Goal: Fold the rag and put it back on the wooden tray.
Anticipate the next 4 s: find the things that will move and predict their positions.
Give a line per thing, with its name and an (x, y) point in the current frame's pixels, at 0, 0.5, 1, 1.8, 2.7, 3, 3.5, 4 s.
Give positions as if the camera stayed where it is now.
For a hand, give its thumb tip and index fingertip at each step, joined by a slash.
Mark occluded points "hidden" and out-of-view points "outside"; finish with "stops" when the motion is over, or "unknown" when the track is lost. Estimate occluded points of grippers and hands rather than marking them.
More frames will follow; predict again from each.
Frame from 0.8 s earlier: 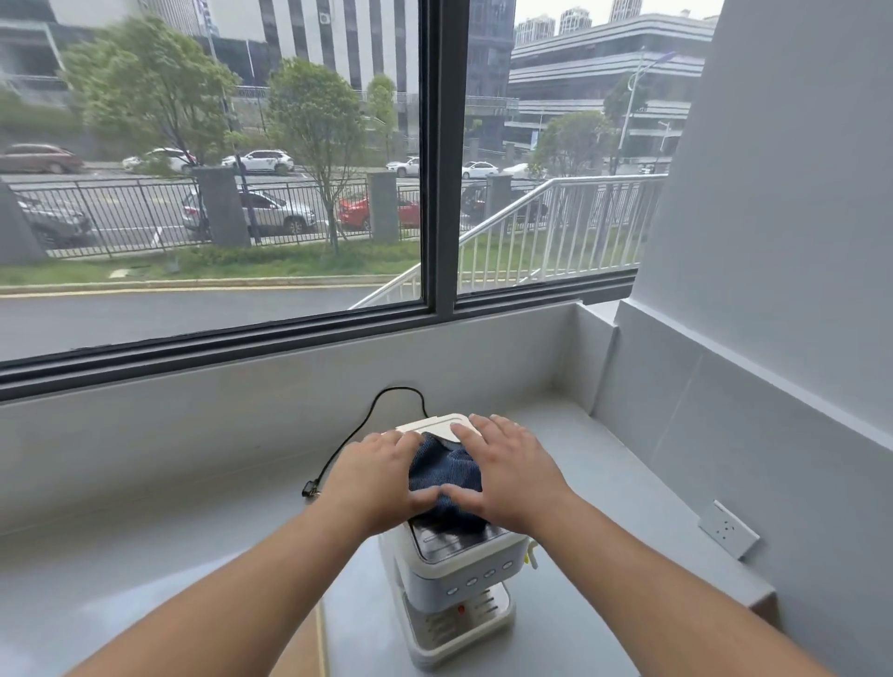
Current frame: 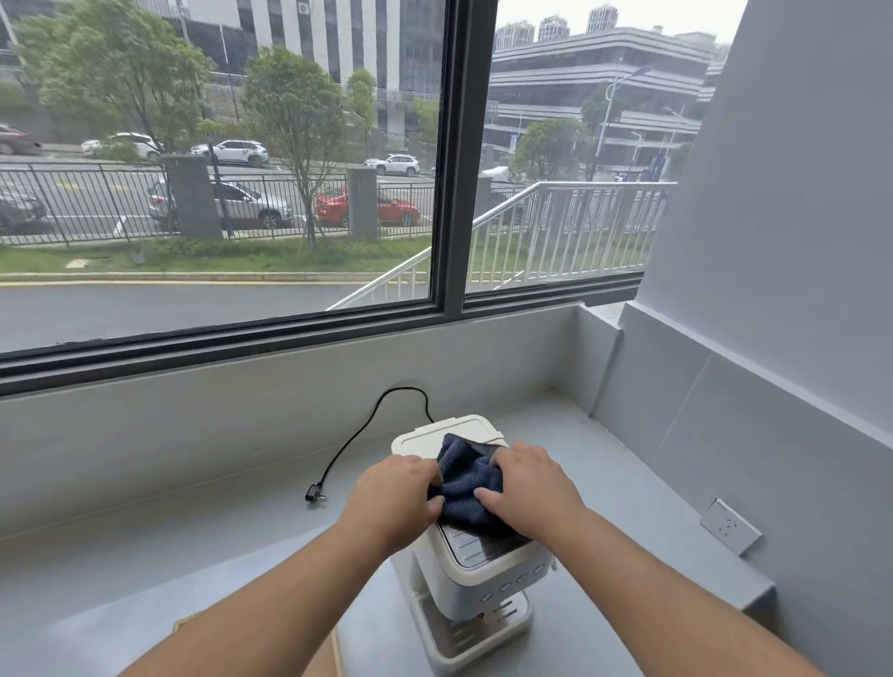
dark blue rag: (469, 486) (483, 466) (505, 426) (377, 457) (212, 507) (208, 531) (218, 587) (236, 629)
left hand: (443, 493)/(437, 478) (448, 457)/(482, 421) (477, 424)/(469, 412) (348, 408)/(345, 394) (179, 496)/(165, 497) (184, 512)/(173, 508) (199, 563)/(186, 562) (214, 605)/(195, 603)
right hand: (475, 489)/(495, 468) (495, 468)/(499, 413) (513, 388)/(508, 379) (376, 448)/(389, 441) (244, 476)/(252, 473) (240, 491)/(253, 487) (248, 542)/(260, 530) (273, 583)/(277, 569)

